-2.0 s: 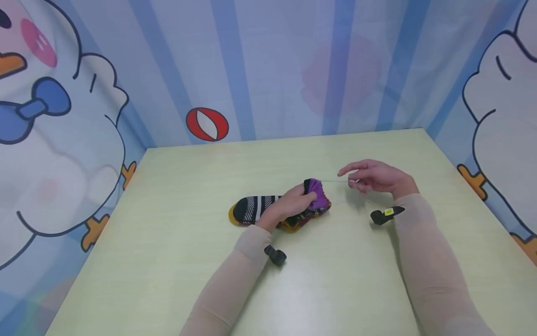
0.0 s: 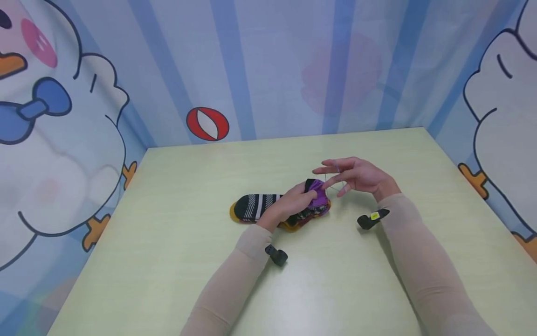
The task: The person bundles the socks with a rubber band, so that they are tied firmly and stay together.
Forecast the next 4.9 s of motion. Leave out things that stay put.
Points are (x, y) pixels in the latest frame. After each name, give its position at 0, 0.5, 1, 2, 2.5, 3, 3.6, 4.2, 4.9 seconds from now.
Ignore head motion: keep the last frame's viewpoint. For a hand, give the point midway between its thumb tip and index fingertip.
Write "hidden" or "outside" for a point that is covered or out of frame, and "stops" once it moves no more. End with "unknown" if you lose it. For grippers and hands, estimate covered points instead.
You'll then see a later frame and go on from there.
thin rubber band: (327, 182) (327, 175) (330, 180) hidden hidden (308, 191) hidden hidden hidden
left hand: (313, 191) (310, 188) (308, 185) (300, 176) (303, 183) (306, 185) (308, 185) (308, 189) (311, 189)
right hand: (322, 171) (322, 169) (317, 181) (300, 187) (301, 184) (302, 188) (307, 187) (310, 189) (314, 189)

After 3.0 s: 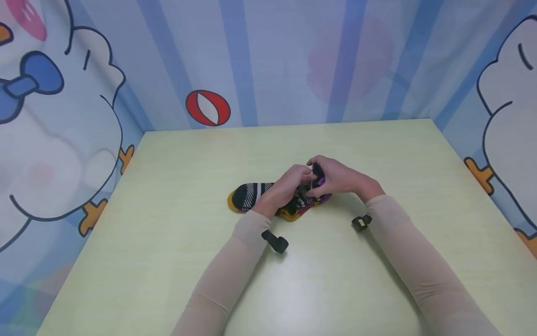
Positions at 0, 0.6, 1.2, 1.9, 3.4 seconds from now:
right hand: (304, 179) (309, 178) (313, 180) (317, 180) unknown

